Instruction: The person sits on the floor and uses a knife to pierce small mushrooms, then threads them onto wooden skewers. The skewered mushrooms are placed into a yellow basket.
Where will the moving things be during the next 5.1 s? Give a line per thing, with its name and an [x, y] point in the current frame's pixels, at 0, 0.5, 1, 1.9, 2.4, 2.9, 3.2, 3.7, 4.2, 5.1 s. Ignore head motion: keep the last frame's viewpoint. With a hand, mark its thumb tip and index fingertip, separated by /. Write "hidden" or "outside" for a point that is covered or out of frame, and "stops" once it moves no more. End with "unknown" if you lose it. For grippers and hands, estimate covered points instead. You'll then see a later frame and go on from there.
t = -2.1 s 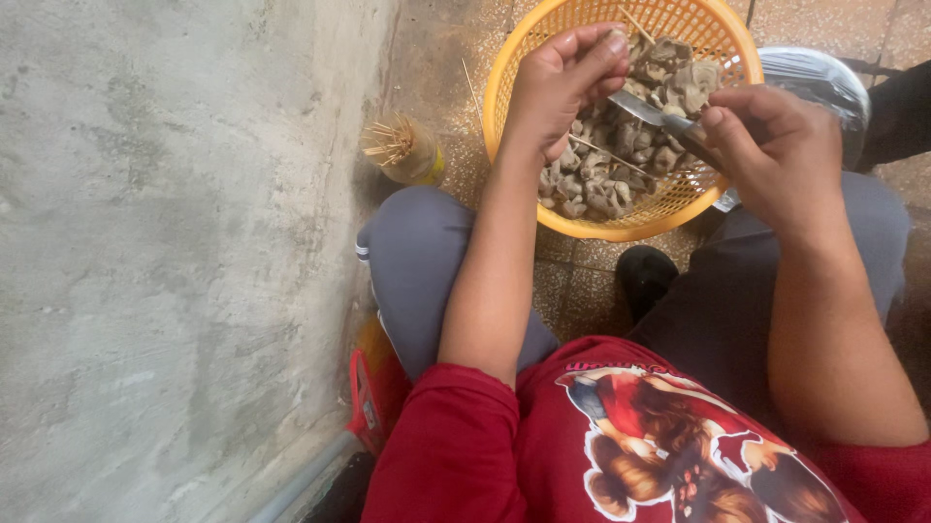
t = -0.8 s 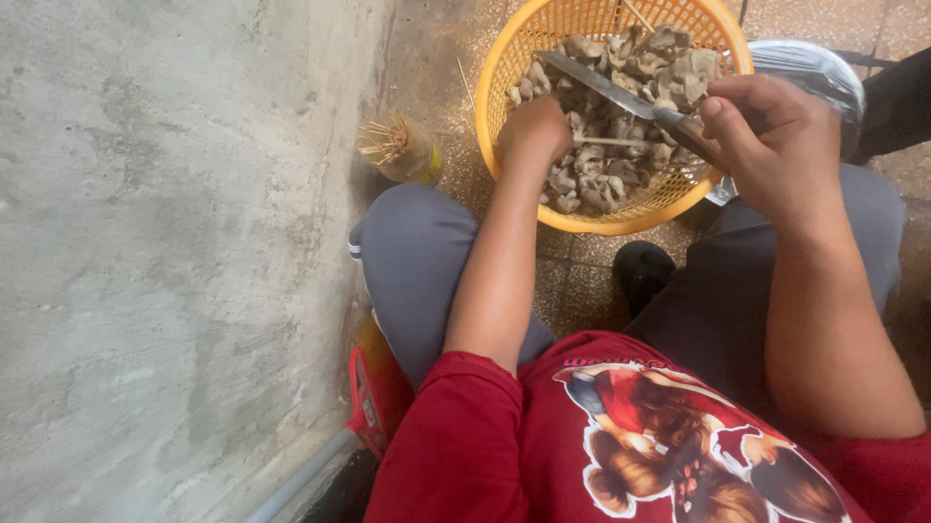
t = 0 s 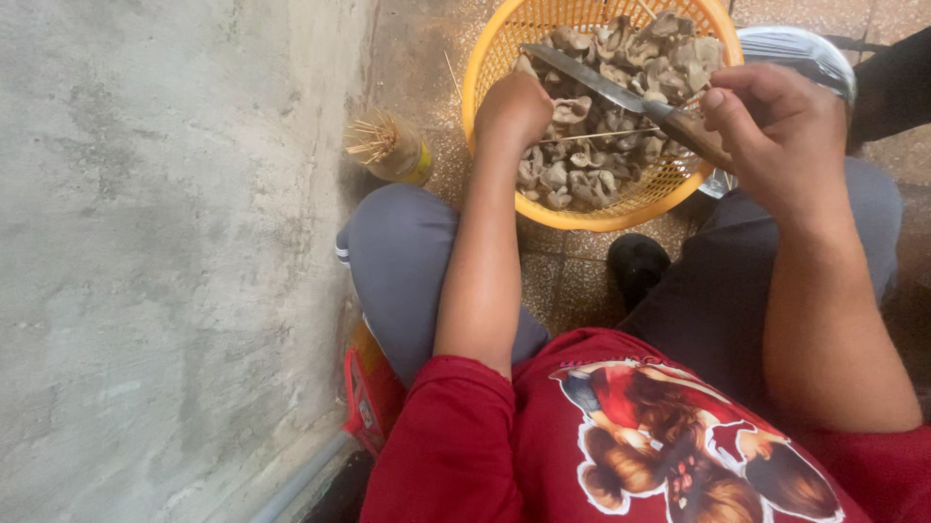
knife with wooden handle: [642, 105] [642, 105] [642, 105] [648, 111] [678, 87] [694, 72] [680, 65] [633, 83] [617, 124] [616, 142]
wooden skewer with several mushrooms: [684, 52] [663, 57] [661, 62] [705, 75] [705, 75] [705, 75] [705, 75] [705, 75] [705, 75] [686, 66]
gray-brown mushroom piece: hidden hidden hidden [581, 30] [630, 44] [676, 87] [677, 86] [579, 52] [537, 67] [607, 25]
left hand: [537, 106]/[541, 111] [541, 111]/[554, 98] [543, 130]/[546, 131] [585, 40]/[584, 13] [619, 56]/[628, 26] [650, 98]/[664, 72] [649, 92]/[662, 67] [596, 71]/[599, 61] [526, 47]/[524, 39] [604, 33]/outside
right hand: [718, 96]/[715, 88] [704, 101]/[709, 97] [709, 105]/[708, 92] [655, 136]/[662, 96] [634, 123]/[661, 80] [664, 102]/[674, 78] [666, 96]/[662, 103] [645, 98]/[644, 107] [636, 126]/[628, 114] [729, 120]/[727, 104]

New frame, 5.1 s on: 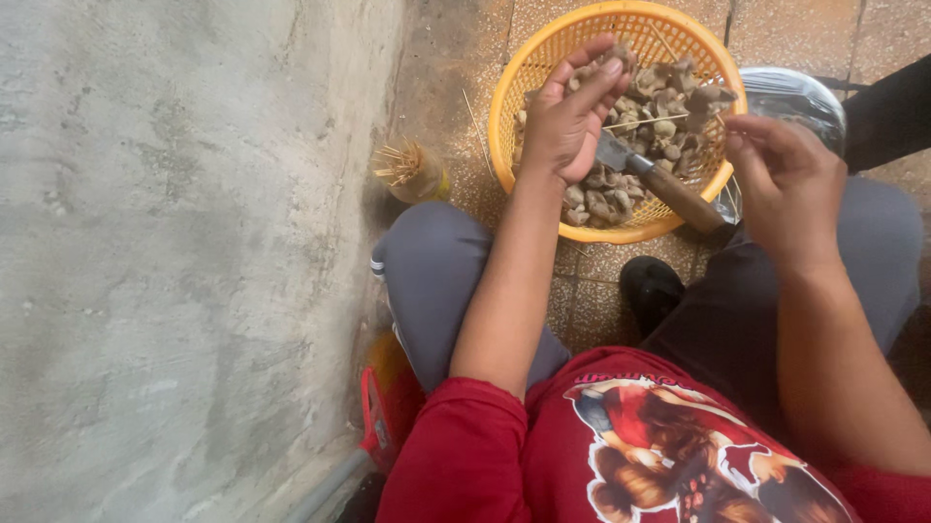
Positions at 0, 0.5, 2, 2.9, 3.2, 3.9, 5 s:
wooden skewer with several mushrooms: [698, 87] [691, 108] [670, 107] [682, 94] [675, 100] [694, 103] [788, 128]
gray-brown mushroom piece: [617, 61] [614, 53] [628, 54] [656, 44] [645, 41] [672, 32] [783, 104]
left hand: [615, 68]/[610, 38] [602, 67]/[602, 30] [621, 64]/[617, 45] [687, 111]/[679, 87] [673, 85]/[683, 75] [694, 136]/[700, 118] [589, 67]/[583, 40]
right hand: [735, 142]/[732, 128] [736, 157]/[730, 147] [700, 167]/[699, 154] [707, 150]/[704, 142] [699, 151]/[690, 144] [717, 150]/[702, 150] [791, 122]/[800, 112]

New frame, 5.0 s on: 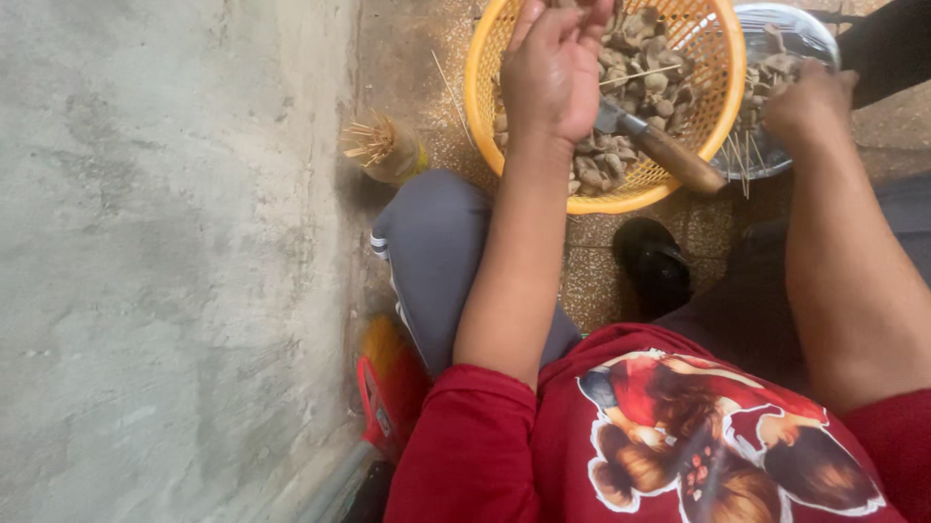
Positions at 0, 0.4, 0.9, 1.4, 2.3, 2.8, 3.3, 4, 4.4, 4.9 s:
thin wooden skewer: [637, 76] [610, 79] [638, 73] [689, 63] [699, 55] [691, 55] [701, 55] [670, 10] outside outside
small rounded mushroom piece: hidden hidden outside outside outside outside [642, 4] [661, 12] outside outside
left hand: [570, 16]/outside outside outside [578, 1]/outside [608, 6]/outside [617, 5]/outside [640, 20]/outside [662, 24]/outside [596, 50]/[597, 41] [578, 47]/[565, 10]
right hand: [784, 63]/[793, 51] [621, 82]/[620, 73] [768, 65]/[757, 45] [701, 105]/[697, 87] [708, 108]/[704, 88] [710, 107]/[704, 85] [727, 103]/[717, 80] [702, 43]/[702, 29] [720, 3]/outside [748, 23]/[744, 7]

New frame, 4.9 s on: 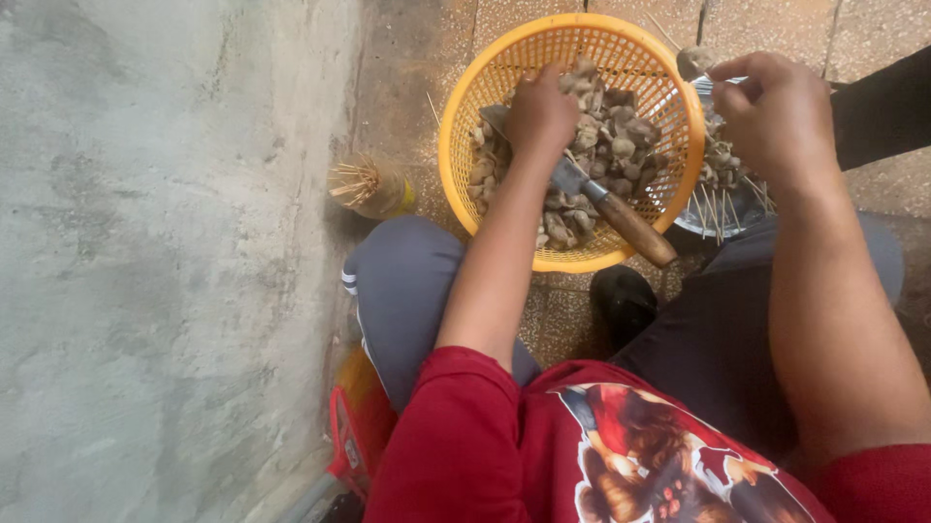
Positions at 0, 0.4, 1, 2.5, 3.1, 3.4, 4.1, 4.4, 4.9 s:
knife with wooden handle: [583, 185] [583, 185] [583, 185] [640, 97] [621, 111] [631, 115] [680, 124] [685, 127] [621, 82]
thin wooden skewer: [700, 70] [681, 90] [662, 82] hidden [662, 107] stops
small rounded mushroom piece: [694, 62] [668, 85] [651, 77] hidden hidden hidden hidden hidden hidden
large lumpy mushroom piece: hidden hidden [629, 113] [589, 96] [590, 92] [536, 86] [604, 111] [596, 112] [465, 69]
left hand: [566, 98]/[555, 64] [545, 87]/[531, 52] [631, 128]/[629, 80] [611, 114]/[598, 78] [608, 106]/[590, 69] [541, 77]/[541, 75] [580, 103]/[611, 117] [575, 104]/[597, 111] [492, 76]/[448, 37]
right hand: [720, 95]/[718, 79] [700, 108]/[688, 91] [684, 96]/[669, 85] [629, 120]/[649, 48] [631, 111]/[613, 83] [624, 126]/[636, 76] [642, 140]/[713, 43] [654, 149]/[670, 93] [593, 101]/[608, 97]

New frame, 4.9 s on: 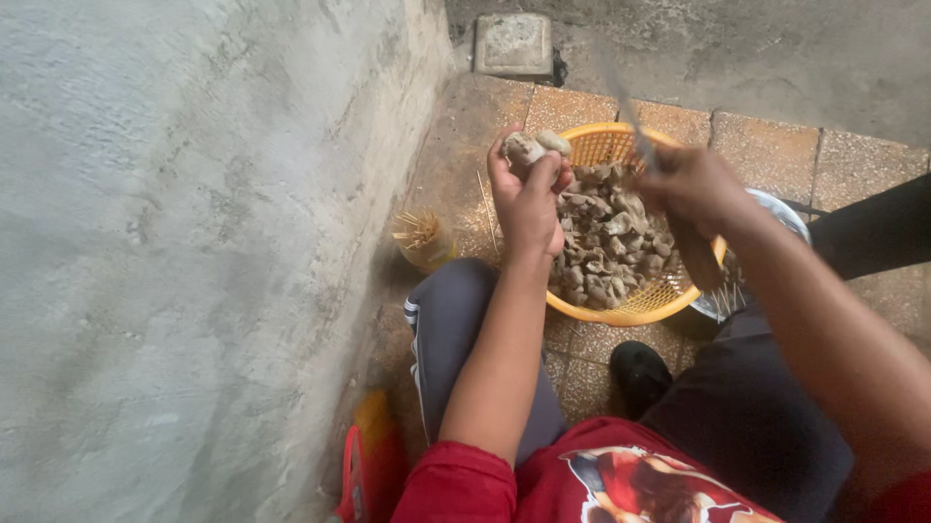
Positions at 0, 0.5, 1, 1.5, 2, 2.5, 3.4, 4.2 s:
knife with wooden handle: [658, 174] [659, 181] [666, 190] [631, 225] [699, 200] [699, 180] [695, 194] [664, 182]
large lumpy mushroom piece: [529, 150] [635, 164] [644, 186] [586, 173] [632, 183] [691, 201] [693, 204] [566, 203]
left hand: [553, 157]/[518, 125] [619, 172]/[614, 139] [641, 206]/[639, 169] [610, 174]/[602, 160] [628, 179]/[619, 173] [658, 196]/[673, 189] [666, 203]/[681, 189] [552, 176]/[567, 180]
right hand: [630, 188]/[640, 188] [641, 207]/[660, 147] [656, 209]/[672, 150] [641, 219]/[620, 190] [707, 201]/[724, 148] [679, 209]/[723, 141] [689, 198]/[707, 149] [649, 171]/[666, 120]

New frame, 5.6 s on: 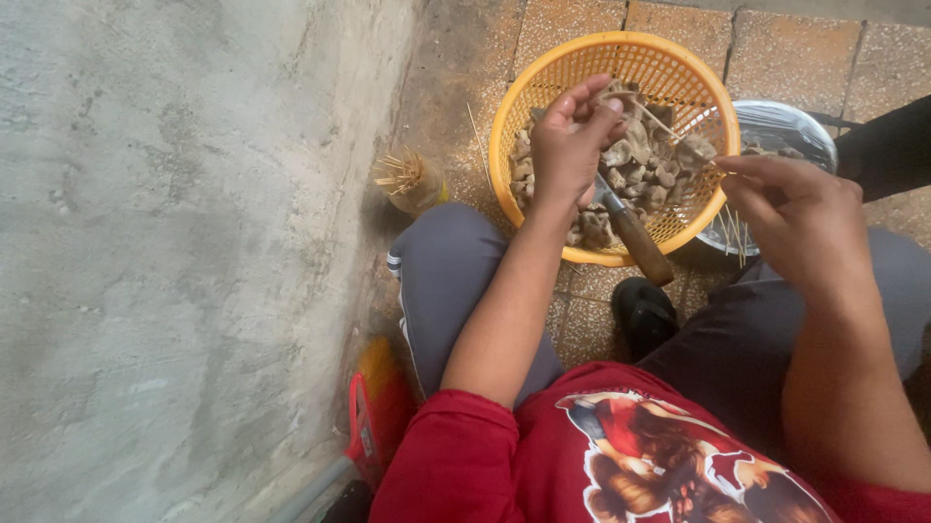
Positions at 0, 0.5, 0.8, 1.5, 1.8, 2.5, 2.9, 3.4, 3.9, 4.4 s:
thin wooden skewer: [679, 137] [665, 148] [657, 145] [694, 162] [704, 160] [674, 124] [675, 131] [686, 124] [668, 155] [677, 156]
small rounded mushroom piece: [694, 151] [659, 145] [653, 141] [712, 170] [720, 169] [681, 123] [688, 142] [692, 137] [674, 168] [684, 166]
large lumpy mushroom piece: [611, 99] [619, 108] [610, 103] [657, 139] [667, 142] [652, 103] [659, 108] [671, 103] [657, 138] [655, 140]
small gray mushroom slice: hidden hidden hidden hidden hidden hidden hidden [598, 111] [600, 86] [602, 81]
left hand: [616, 105]/[608, 77] [612, 113]/[622, 104] [601, 104]/[600, 88] [627, 137]/[652, 108] [644, 153]/[658, 121] [649, 101]/[669, 101] [657, 109]/[687, 110] [598, 114]/[604, 82] [598, 87]/[598, 51] [594, 89]/[596, 54]
right hand: [728, 182]/[727, 157] [691, 169]/[690, 161] [686, 168]/[687, 159] [748, 188]/[740, 183] [753, 185]/[744, 181] [708, 157]/[717, 158] [704, 171]/[686, 178] [718, 173]/[713, 152] [708, 204]/[708, 180] [714, 199]/[714, 182]

